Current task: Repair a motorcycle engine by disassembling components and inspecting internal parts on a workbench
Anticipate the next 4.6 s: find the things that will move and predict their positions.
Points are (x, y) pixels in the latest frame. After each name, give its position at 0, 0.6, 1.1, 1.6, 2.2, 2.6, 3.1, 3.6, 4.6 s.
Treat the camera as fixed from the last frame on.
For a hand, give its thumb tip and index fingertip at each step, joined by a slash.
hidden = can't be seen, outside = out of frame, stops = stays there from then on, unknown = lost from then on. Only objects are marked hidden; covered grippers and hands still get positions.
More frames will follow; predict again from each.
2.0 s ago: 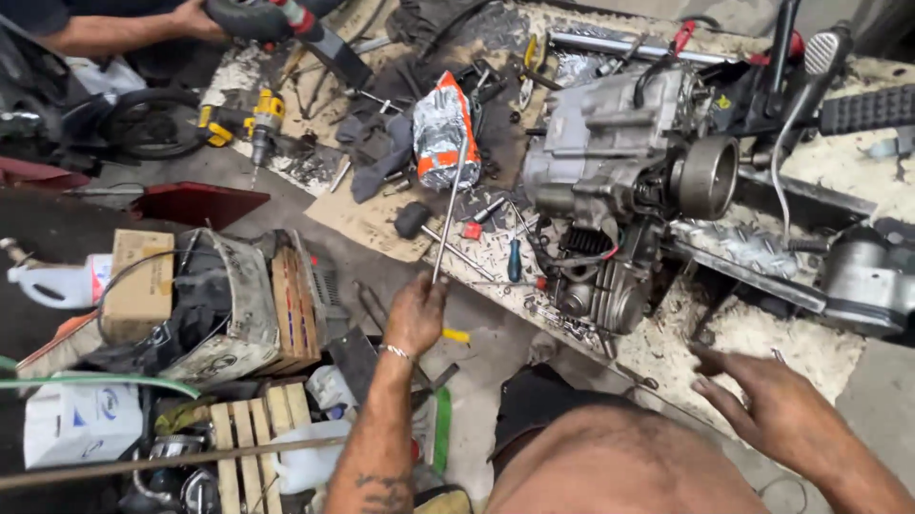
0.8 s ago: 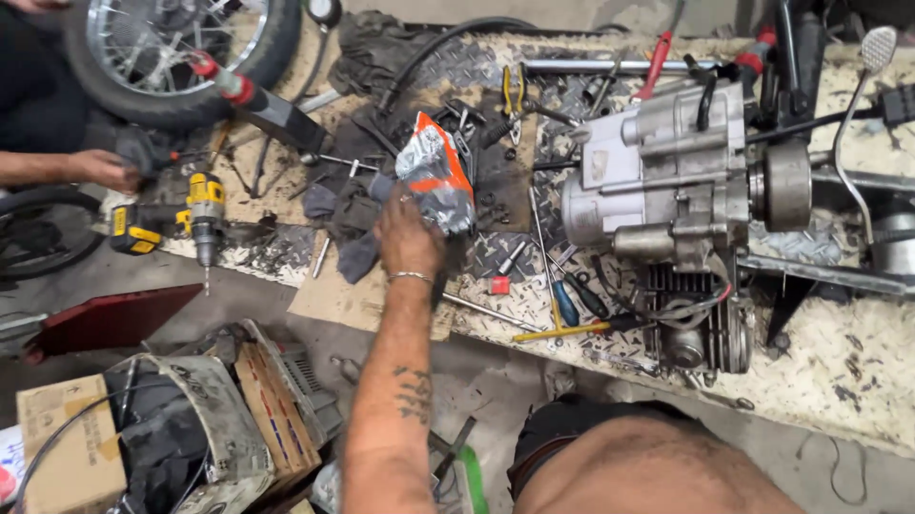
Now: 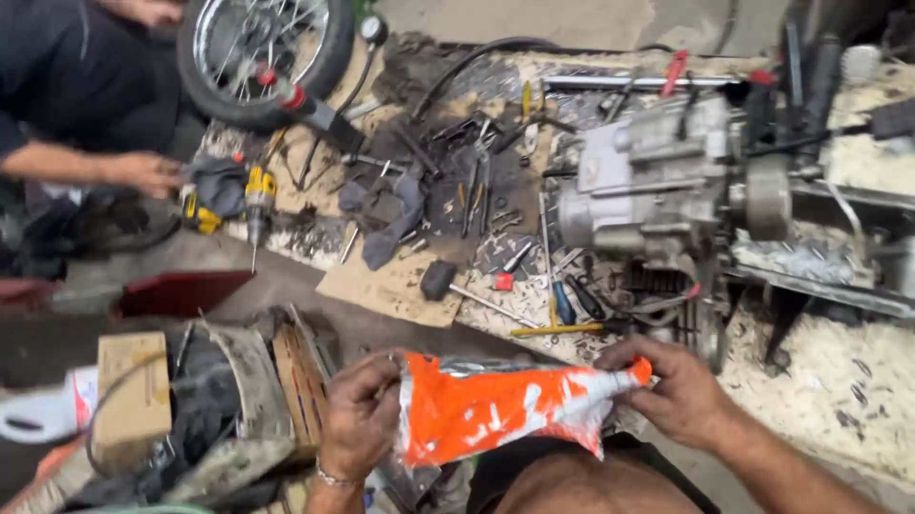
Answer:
orange and silver foil bag: (508, 408) (305, 361) (279, 371) (278, 309) (341, 286) (329, 296) (365, 267) (313, 284) (264, 321)
left hand: (398, 380)/(409, 380) (238, 351)/(247, 334) (215, 378)/(219, 369) (228, 302)/(232, 291) (293, 284)/(293, 251) (284, 299)/(288, 271) (316, 271)/(319, 237) (274, 288)/(277, 258) (222, 323)/(215, 298)
right hand: (621, 390)/(605, 369) (493, 276)/(506, 275) (499, 228)/(503, 222) (487, 245)/(496, 230) (316, 220)/(316, 223) (482, 199)/(486, 193) (323, 216)/(322, 202) (525, 161)/(526, 154) (396, 250)/(393, 242)

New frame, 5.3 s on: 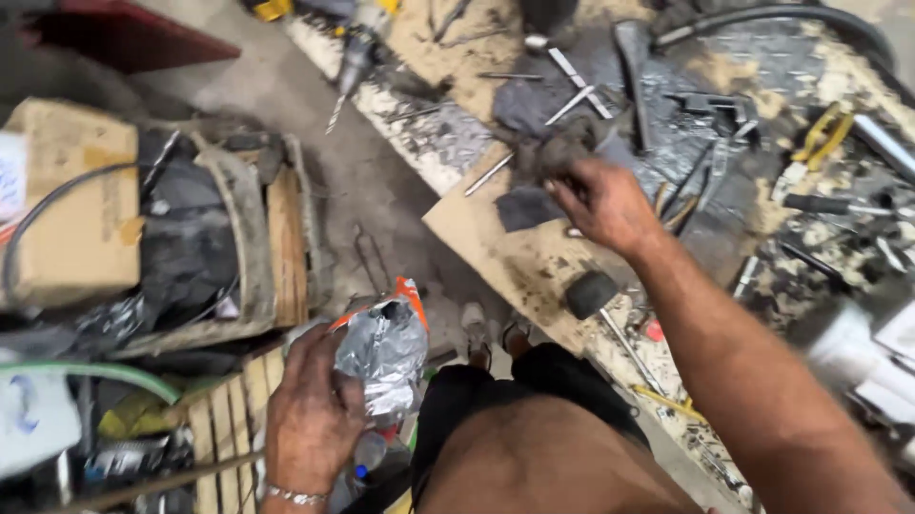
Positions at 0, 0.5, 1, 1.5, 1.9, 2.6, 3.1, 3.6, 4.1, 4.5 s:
orange and silver foil bag: (382, 347) (428, 303) (413, 308) (417, 306) (422, 315) (439, 321) (510, 279) (545, 281) (498, 290) (542, 262)
black-handled groove-joint pliers: (703, 178) (703, 178) (710, 187) (717, 190) (730, 199) stops
left hand: (343, 381)/(340, 329) (382, 329)/(391, 271) (362, 333)/(375, 286) (366, 331)/(381, 277) (372, 343)/(383, 287) (388, 347)/(399, 294) (473, 309)/(477, 248) (502, 303)/(514, 246) (466, 322)/(461, 258) (508, 286)/(511, 226)
right hand: (552, 188)/(557, 185) (666, 255)/(671, 246) (699, 255)/(705, 212) (699, 255)/(712, 257) (603, 232)/(609, 220) (652, 229)/(645, 227) (621, 231)/(633, 218) (688, 167)/(683, 163) (711, 149)/(709, 127) (607, 258)/(596, 232)

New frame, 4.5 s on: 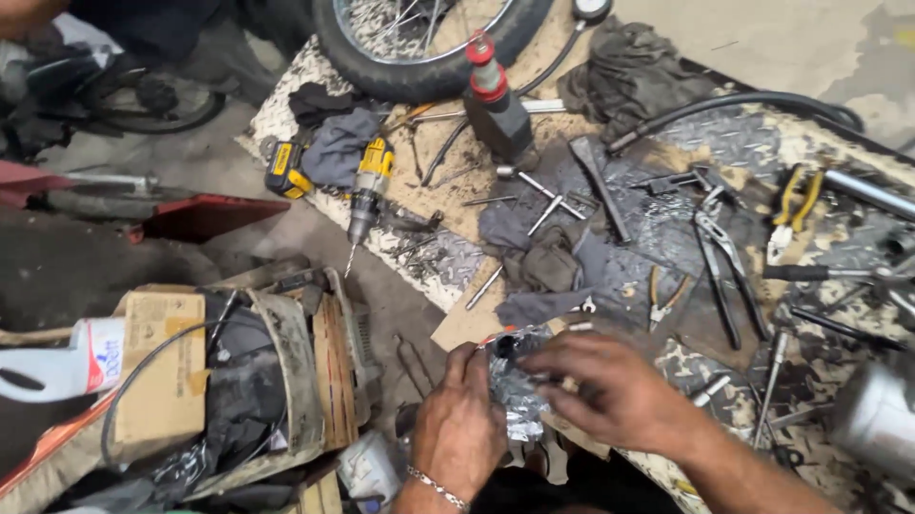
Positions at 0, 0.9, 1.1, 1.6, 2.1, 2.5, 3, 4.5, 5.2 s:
orange and silver foil bag: (515, 378) (471, 398) (496, 393) (521, 408) (545, 420) (539, 419) (556, 424) (590, 440) (546, 424)
left hand: (488, 406)/(482, 349) (437, 422)/(440, 368) (460, 415)/(468, 361) (483, 431)/(491, 375) (503, 445)/(520, 383) (501, 445)/(508, 389) (517, 445)/(531, 388) (541, 457)/(565, 397) (504, 444)/(524, 389)
right hand: (548, 379)/(535, 356) (714, 427)/(731, 436) (677, 489)/(692, 488) (675, 419)/(662, 393) (705, 449)/(700, 416) (686, 437)/(701, 418) (684, 417)/(692, 397) (749, 455)/(764, 454) (746, 484)/(785, 452)

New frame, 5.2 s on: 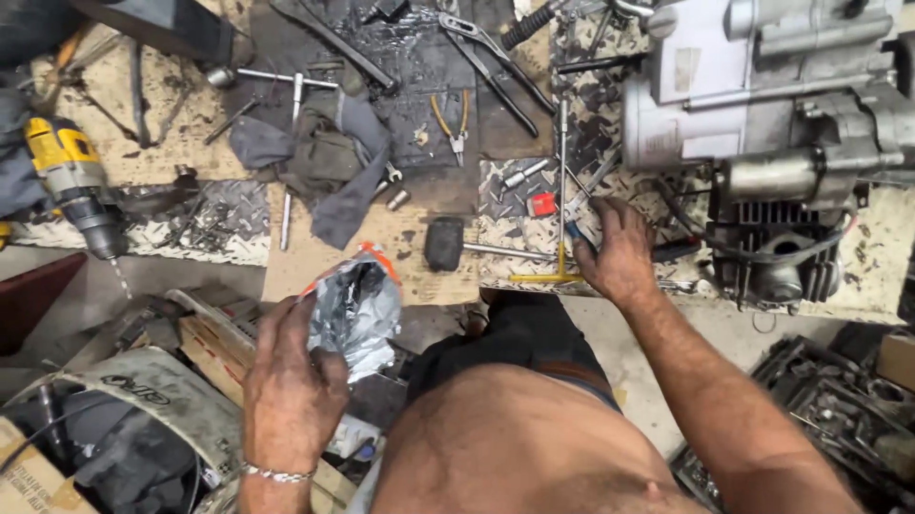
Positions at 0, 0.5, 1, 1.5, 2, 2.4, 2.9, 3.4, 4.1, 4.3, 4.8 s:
orange and silver foil bag: (355, 311) (366, 318) (383, 313) (352, 314) (361, 314) (338, 325) (312, 347) (316, 343) (287, 374) (284, 396) (291, 401)
left hand: (323, 356)/(308, 295) (329, 358)/(313, 301) (360, 355)/(339, 286) (320, 363)/(302, 301) (326, 362)/(312, 304) (306, 372)/(285, 310) (287, 400)/(261, 341) (290, 392)/(259, 336) (274, 423)/(229, 378) (274, 446)/(225, 401) (272, 453)/(235, 402)
right hand: (579, 245)/(595, 200) (507, 242)/(531, 243) (391, 321)/(388, 312) (591, 227)/(571, 198) (570, 165)/(574, 138) (531, 193)/(534, 183) (501, 215)/(511, 189) (482, 193)/(476, 175) (424, 255)/(422, 244) (328, 258)/(321, 233) (436, 316)/(433, 306)

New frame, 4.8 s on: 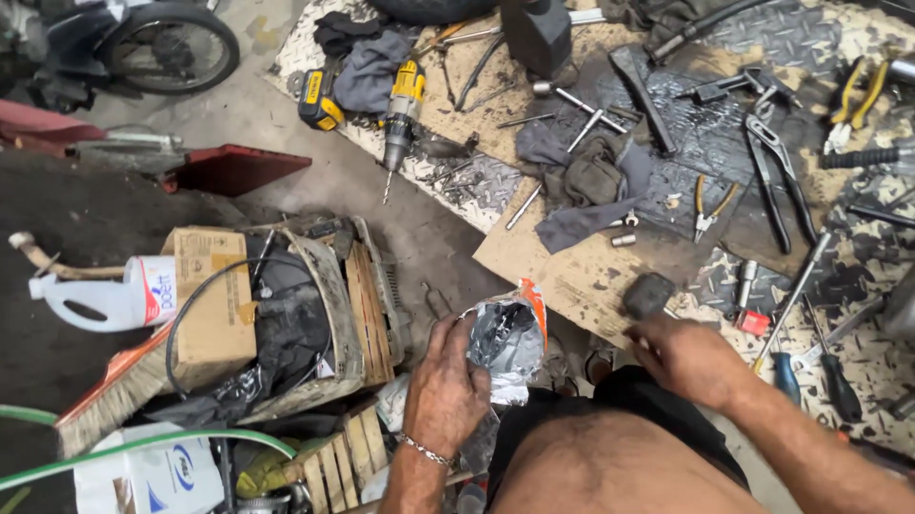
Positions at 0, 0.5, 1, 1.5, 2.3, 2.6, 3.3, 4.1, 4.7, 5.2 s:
orange and silver foil bag: (508, 340) (565, 333) (655, 377) (700, 439) (742, 458) (773, 461) (820, 468) outside (702, 483) (698, 487)
left hand: (471, 369)/(470, 314) (522, 347)/(534, 301) (606, 389)/(634, 339) (652, 454)/(681, 401) (707, 477)/(726, 417) (731, 475)/(767, 421) (785, 482)/(823, 429) outside/(876, 481) (646, 485)/(694, 444) (644, 483)/(690, 444)
right hand: (633, 350)/(630, 341) (705, 445)/(720, 449) (792, 474)/(806, 459) (783, 447)/(800, 412) (836, 471)/(822, 455) outside outside outside outside outside

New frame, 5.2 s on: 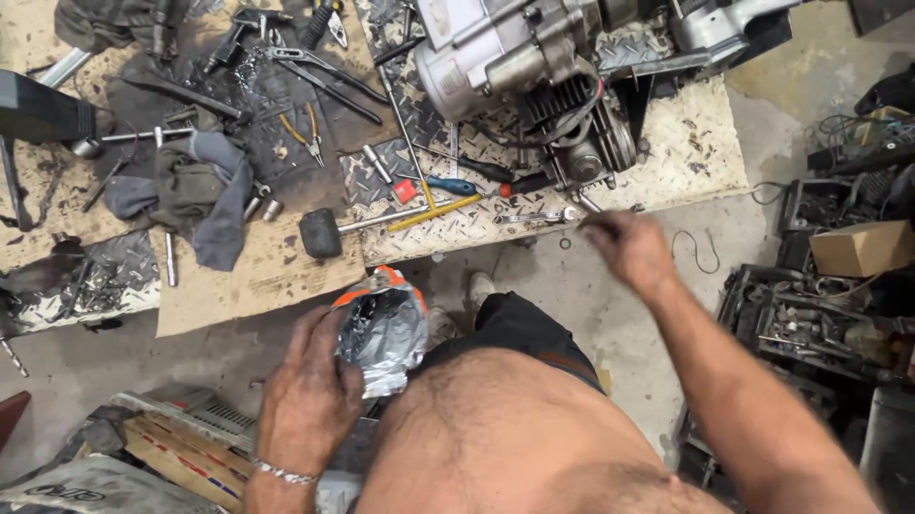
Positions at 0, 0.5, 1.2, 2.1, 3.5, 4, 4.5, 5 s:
orange and silver foil bag: (382, 331) (442, 315) (513, 300) (549, 288) (536, 310) (540, 311) (523, 334) (506, 343)
left hand: (345, 368)/(343, 309) (400, 343)/(408, 287) (492, 335)/(480, 278) (531, 326)/(518, 268) (518, 353)/(503, 296) (521, 355)/(502, 304) (502, 382)/(484, 329) (488, 393)/(468, 339)
right hand: (582, 234)/(580, 228) (577, 278)/(563, 266) (628, 223)/(618, 202) (652, 169)/(650, 170) (694, 205)/(693, 196) (658, 182)/(653, 179) (591, 214)/(552, 218) (582, 228)/(576, 223)

